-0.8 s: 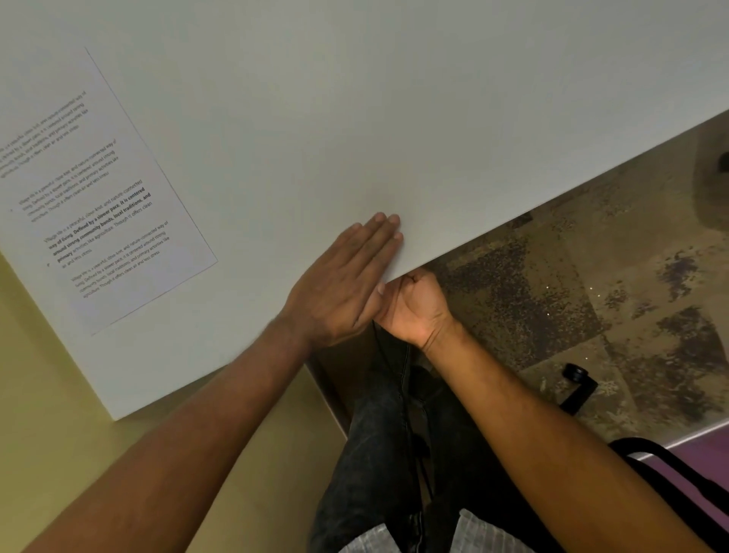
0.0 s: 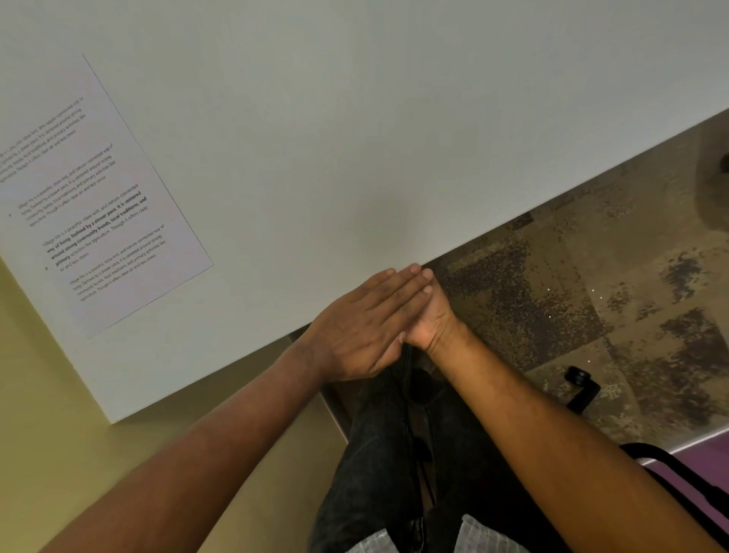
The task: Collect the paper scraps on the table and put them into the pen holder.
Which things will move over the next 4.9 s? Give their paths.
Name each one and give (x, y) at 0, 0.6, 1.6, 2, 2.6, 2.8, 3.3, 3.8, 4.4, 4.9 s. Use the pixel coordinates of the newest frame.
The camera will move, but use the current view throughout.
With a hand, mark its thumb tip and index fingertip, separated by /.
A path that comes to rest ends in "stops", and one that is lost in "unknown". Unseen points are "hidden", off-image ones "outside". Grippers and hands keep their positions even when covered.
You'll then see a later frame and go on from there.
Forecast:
small white paper scraps: hidden (395, 287) (396, 287) (396, 287) (416, 294) (423, 296) (436, 310) (415, 105) outside outside
left hand: (405, 329)/(423, 282) (384, 286)/(390, 236) (432, 327)/(446, 278) (373, 263)/(368, 214) (433, 326)/(443, 276) (418, 298)/(423, 248) (318, 183)/(298, 136) (393, 218)/(392, 165) outside outside
right hand: (397, 271)/(383, 281) (390, 269)/(365, 263) (404, 291)/(409, 285) (389, 261)/(365, 253) (422, 271)/(394, 276) (408, 268)/(380, 277) (412, 289)/(383, 298) (398, 78)/(359, 73) outside outside

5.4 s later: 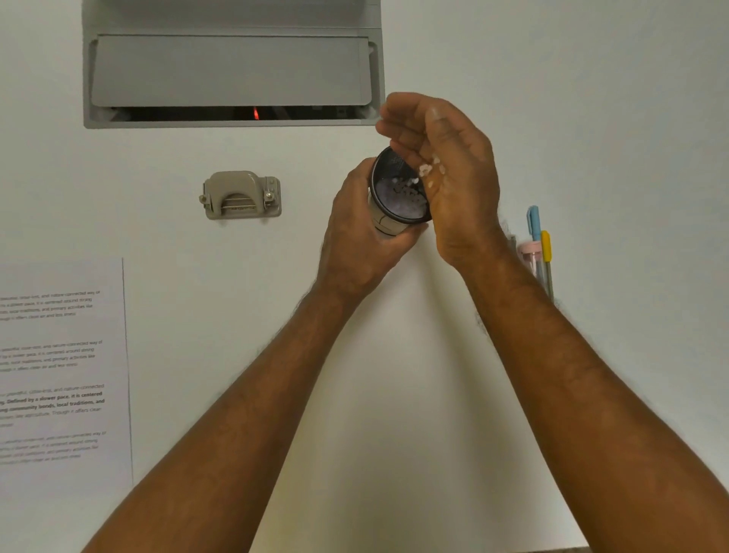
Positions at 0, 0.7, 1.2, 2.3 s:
left hand: (421, 219)/(378, 167) (418, 215)/(380, 168) (423, 217)/(381, 167) (403, 210)/(380, 172)
right hand: (441, 119)/(404, 107) (412, 151)/(387, 146) (420, 164)/(392, 132) (404, 140)/(393, 156)

